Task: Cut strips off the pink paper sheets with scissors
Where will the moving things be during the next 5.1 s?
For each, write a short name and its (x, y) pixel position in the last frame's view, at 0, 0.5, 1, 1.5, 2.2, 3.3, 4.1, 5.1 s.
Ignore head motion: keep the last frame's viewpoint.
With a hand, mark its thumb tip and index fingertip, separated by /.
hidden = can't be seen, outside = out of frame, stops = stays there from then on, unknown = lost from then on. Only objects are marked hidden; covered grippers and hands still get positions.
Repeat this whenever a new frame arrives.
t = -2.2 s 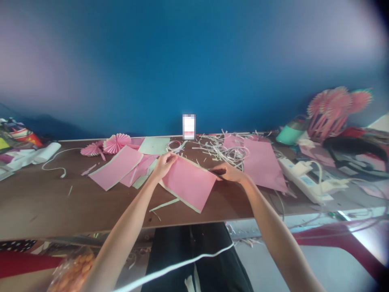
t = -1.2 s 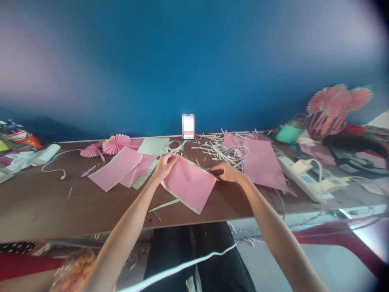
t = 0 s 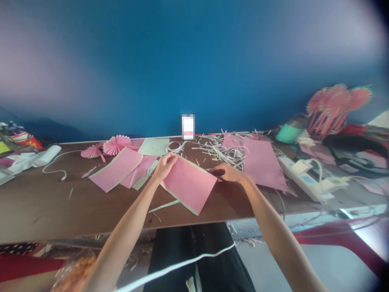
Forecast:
left hand: (177, 157)/(178, 160) (179, 158)/(179, 161) (179, 158)/(179, 160) (178, 158)/(179, 161) (178, 158)/(178, 161) (182, 160)/(183, 161) (181, 161)/(180, 166) (184, 164)/(181, 167)

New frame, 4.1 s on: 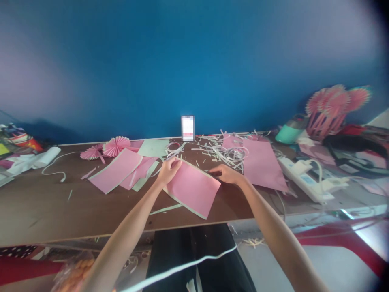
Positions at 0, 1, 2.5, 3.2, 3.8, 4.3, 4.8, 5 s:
pink paper sheet with pale green edges: (193, 188) (193, 189) (197, 193) (199, 198) stops
left hand: (181, 162)/(180, 167) (183, 165)/(180, 168) (187, 167)/(188, 169) stops

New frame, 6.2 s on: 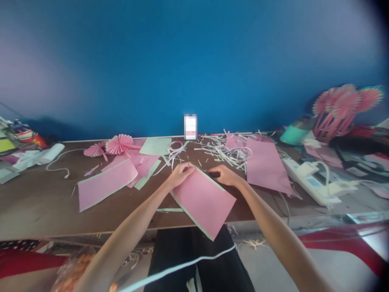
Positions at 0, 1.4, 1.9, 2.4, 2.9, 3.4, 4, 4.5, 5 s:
pink paper sheet with pale green edges: (204, 201) (203, 207) (200, 189) (200, 191) (200, 193) (200, 195) (196, 192) stops
black-handled scissors: (212, 174) (211, 165) (224, 157) (214, 165) (212, 167) (209, 171) stops
left hand: (194, 168)/(194, 172) (198, 173)/(200, 174) (188, 164)/(190, 163) (189, 165)/(191, 164) (191, 168)/(196, 165) (195, 175)/(196, 169) (192, 173)/(192, 173) stops
right hand: (210, 179)/(203, 174) (207, 167)/(208, 159) (218, 158)/(221, 153) (210, 169)/(208, 163) (210, 175)/(207, 167) (209, 177)/(205, 170) (212, 177)/(206, 172) (217, 176)/(208, 173) (217, 176)/(208, 173)

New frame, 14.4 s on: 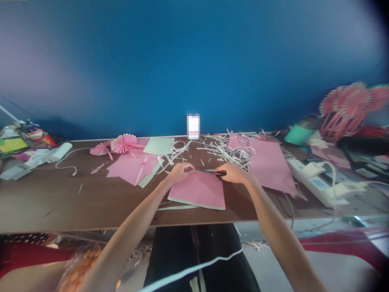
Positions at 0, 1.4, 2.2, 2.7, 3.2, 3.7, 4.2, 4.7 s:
black-handled scissors: (216, 173) (215, 172) (216, 169) (217, 168) (221, 162) (224, 160) stops
left hand: (195, 170)/(195, 172) (195, 171)/(195, 171) (194, 169)/(196, 169) (194, 170)/(196, 170) (193, 171)/(197, 169) (191, 167)/(195, 166) (170, 156)/(173, 155) (169, 160)/(168, 159)
right hand: (223, 176)/(212, 173) (221, 176)/(211, 172) (218, 173)/(212, 169) (217, 173)/(212, 169) (216, 166)/(218, 158) (221, 162)/(221, 158) (222, 163)/(224, 154) (226, 162)/(224, 158)

